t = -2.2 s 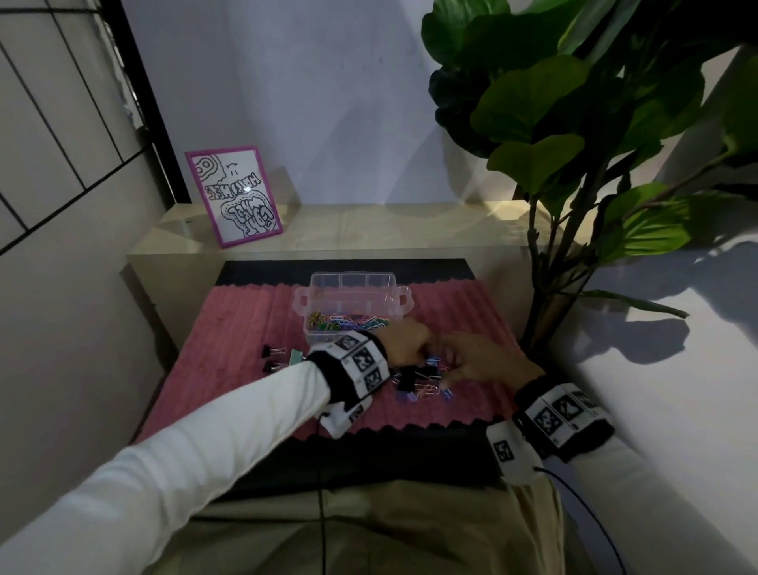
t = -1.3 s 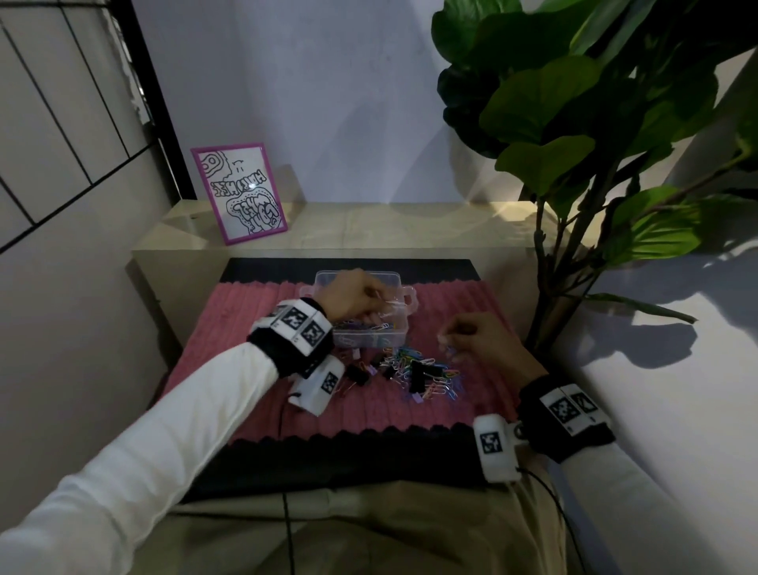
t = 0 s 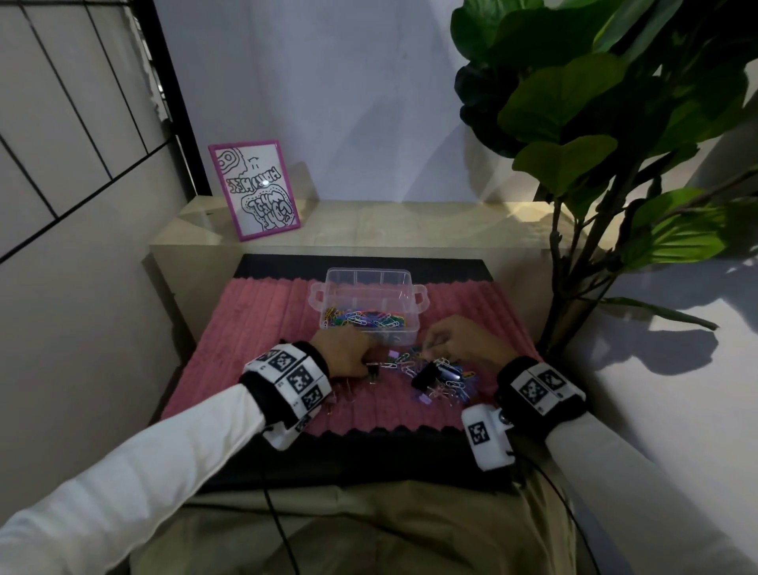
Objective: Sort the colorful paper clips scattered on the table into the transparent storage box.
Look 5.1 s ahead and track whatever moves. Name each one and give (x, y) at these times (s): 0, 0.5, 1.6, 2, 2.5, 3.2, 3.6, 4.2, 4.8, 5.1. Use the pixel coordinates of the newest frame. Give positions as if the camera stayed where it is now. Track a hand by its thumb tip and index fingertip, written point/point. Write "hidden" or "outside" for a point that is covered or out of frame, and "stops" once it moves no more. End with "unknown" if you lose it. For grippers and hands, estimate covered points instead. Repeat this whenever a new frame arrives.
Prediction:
left hand: (371, 368)/(375, 351) (393, 353)/(403, 353) (384, 329)/(389, 329) (358, 296)/(368, 298) (383, 363)/(397, 356) (394, 353)/(396, 350) (379, 305)/(382, 306) (340, 297)/(355, 303) (405, 336)/(419, 337) (429, 349)/(435, 344)
right hand: (423, 356)/(423, 354) (423, 319)/(422, 316) (436, 367)/(431, 357) (433, 367)/(428, 359) (441, 345)/(441, 338) (428, 300)/(418, 298) (466, 393)/(458, 371) (443, 331)/(442, 326) (434, 301)/(425, 301) (444, 367)/(446, 352)

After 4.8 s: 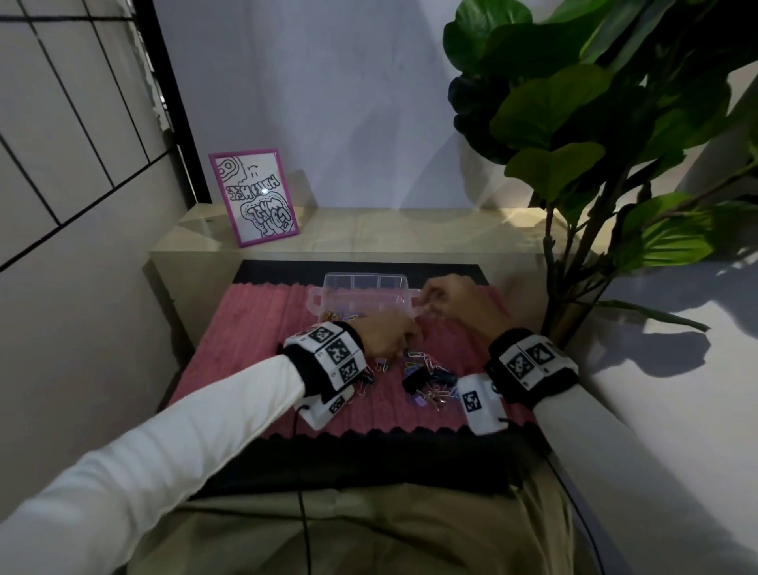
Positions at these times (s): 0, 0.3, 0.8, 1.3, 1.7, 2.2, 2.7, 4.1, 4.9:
white paper clip: hidden hidden hidden hidden (438, 338) (392, 301) hidden hidden hidden
left hand: (402, 339)/(415, 340) (425, 352)/(431, 347) (421, 349)/(423, 343) (359, 314)/(364, 308) (337, 299)/(348, 295) (364, 346)/(374, 349) (388, 378)/(396, 359) (354, 297)/(361, 294) (395, 357)/(392, 361)
right hand: (429, 304)/(421, 304) (440, 370)/(442, 355) (434, 379)/(433, 365) (429, 368)/(424, 363) (435, 336)/(430, 330) (397, 299)/(387, 299) (401, 355)/(399, 345) (399, 307)/(388, 300) (435, 392)/(424, 374)

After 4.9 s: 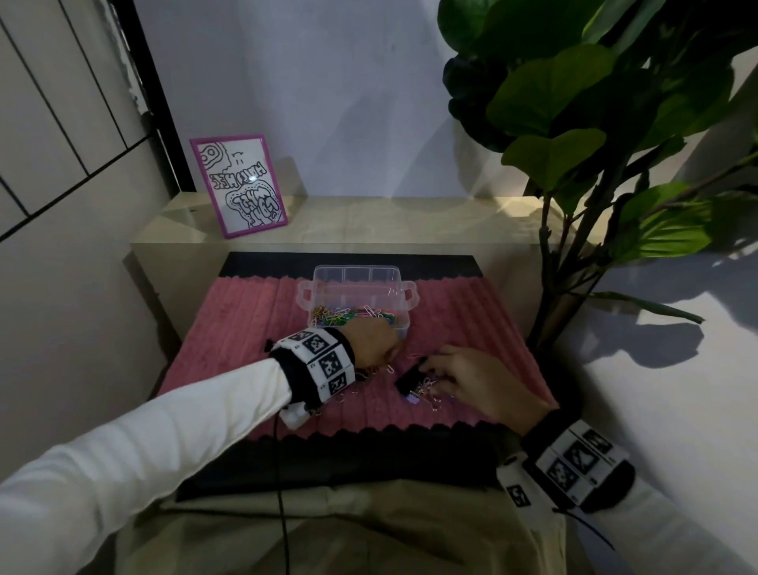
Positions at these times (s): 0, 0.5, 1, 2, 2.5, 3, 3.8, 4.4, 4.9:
left hand: (388, 353)/(385, 356) (395, 391)/(394, 385) (431, 379)/(427, 369) (346, 281)/(352, 277) (366, 308)/(380, 310) (423, 353)/(421, 343) (401, 314)/(407, 317) (459, 357)/(456, 350) (334, 300)/(342, 294)
right hand: (429, 388)/(418, 370) (435, 387)/(430, 379) (460, 360)/(455, 357) (403, 298)/(403, 293) (420, 304)/(413, 304) (437, 392)/(445, 356) (460, 375)/(461, 369) (468, 379)/(471, 373) (407, 316)/(409, 312)

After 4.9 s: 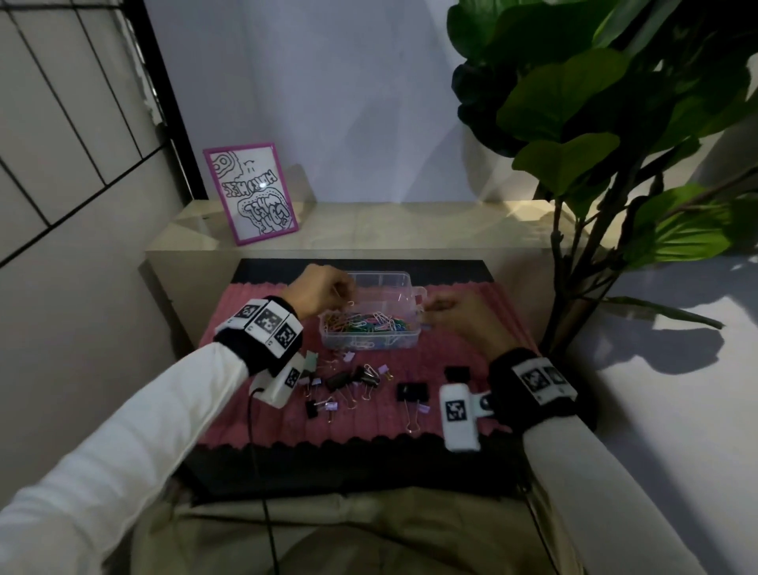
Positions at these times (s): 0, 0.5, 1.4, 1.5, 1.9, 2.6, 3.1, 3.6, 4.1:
large black binder clip: (412, 392) (412, 392) (412, 392) (417, 392) (421, 310) (437, 334) (448, 350) stops
left hand: (346, 306)/(353, 300) (340, 302)/(351, 298) (405, 409)/(419, 371) (409, 406)/(425, 383) (419, 325)/(420, 311) (436, 333)/(436, 322) (324, 378)/(333, 376) (368, 360)/(378, 357) (369, 380)/(367, 370)
right hand: (419, 322)/(420, 318) (428, 324)/(422, 322) (467, 399)/(458, 387) (472, 401)/(457, 389) (451, 384)/(446, 385) (412, 406)/(402, 379) (421, 409)/(414, 397) (423, 357)/(424, 352) (385, 300)/(382, 297)

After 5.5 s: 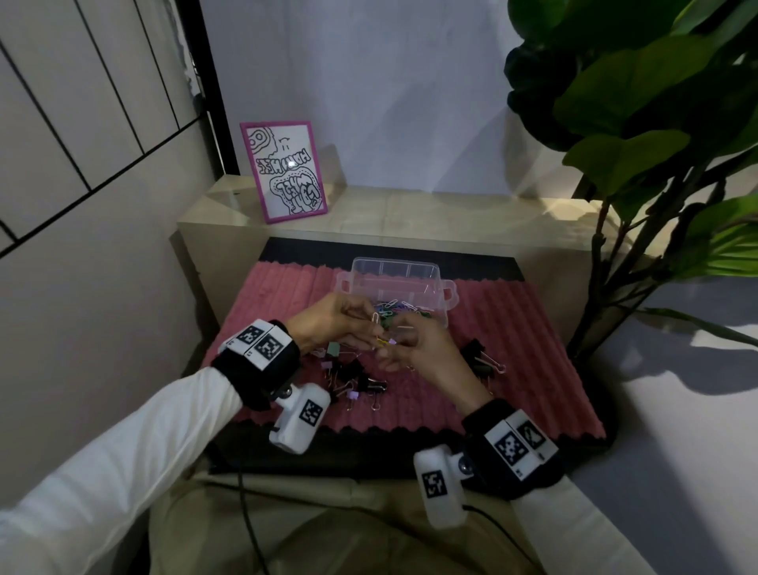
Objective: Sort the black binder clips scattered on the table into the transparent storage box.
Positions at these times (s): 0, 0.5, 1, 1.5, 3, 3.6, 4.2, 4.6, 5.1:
large black binder clip: (473, 350) (473, 350) hidden hidden hidden hidden hidden (471, 352) (494, 327)
mint green binder clip: (333, 350) (333, 350) (333, 350) (333, 350) (333, 350) (361, 343) (397, 294) stops
small lilac binder clip: (353, 395) (353, 395) (353, 395) (353, 395) (296, 351) (334, 369) (339, 347) (365, 270) hidden
medium black binder clip: (349, 371) (349, 371) (349, 371) (349, 371) (392, 361) stops
small lilac binder clip: (391, 341) (401, 339) (405, 359) (405, 359) hidden hidden hidden hidden hidden
yellow paper clip: (380, 340) (399, 333) hidden hidden hidden hidden hidden hidden hidden
left hand: (379, 330)/(378, 325) (393, 338)/(391, 331) (363, 291)/(365, 288) (346, 302)/(367, 297) (290, 359)/(295, 353) (331, 375)/(331, 369) (334, 351)/(343, 349) (354, 272)/(362, 269) (361, 268)/(372, 259)
right hand: (383, 352)/(383, 329) (401, 344)/(399, 337) (430, 349)/(432, 348) (417, 296)/(403, 293) (392, 369)/(380, 363) (365, 346)/(360, 334) (413, 277)/(411, 276) (466, 351)/(477, 339) (486, 319)/(483, 325)

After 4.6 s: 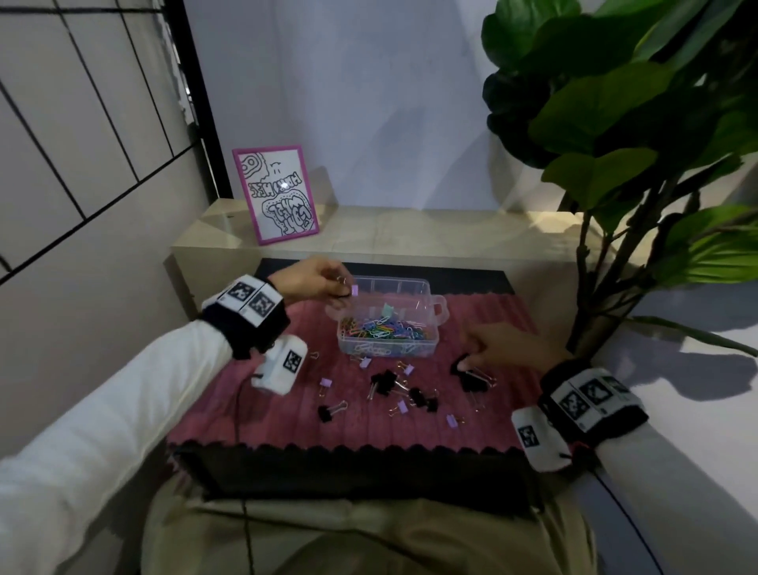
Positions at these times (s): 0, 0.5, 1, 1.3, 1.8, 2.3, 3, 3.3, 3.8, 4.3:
large black binder clip: (459, 366) (481, 341) (421, 272) (388, 295) stops
black binder clip: (474, 383) (474, 383) (474, 383) (473, 383) (473, 384) (485, 380) (440, 300) (398, 300) stops
medium black binder clip: (384, 382) (384, 382) (384, 382) (384, 382) (384, 382) (389, 377) (284, 368) (280, 394) (335, 298) (367, 295)
small black binder clip: (417, 396) (417, 396) (417, 396) (417, 396) (417, 396) (417, 396) (417, 396) (417, 396) (437, 401) (452, 403)
left hand: (344, 291)/(352, 288) (351, 287)/(362, 277) (295, 348)/(310, 337) (277, 349)/(296, 349) (356, 374)/(370, 355) (399, 393)/(402, 372) (285, 359)/(306, 352) (273, 395)/(294, 384) (331, 296)/(343, 296) (368, 290)/(373, 285)
right hand: (457, 366)/(468, 353) (475, 334)/(473, 339) (418, 285)/(416, 275) (417, 283)/(410, 273) (464, 397)/(461, 375) (482, 376)/(477, 361) (433, 296)/(436, 291) (411, 288)/(404, 279) (433, 427)/(429, 397) (445, 426)/(439, 408)

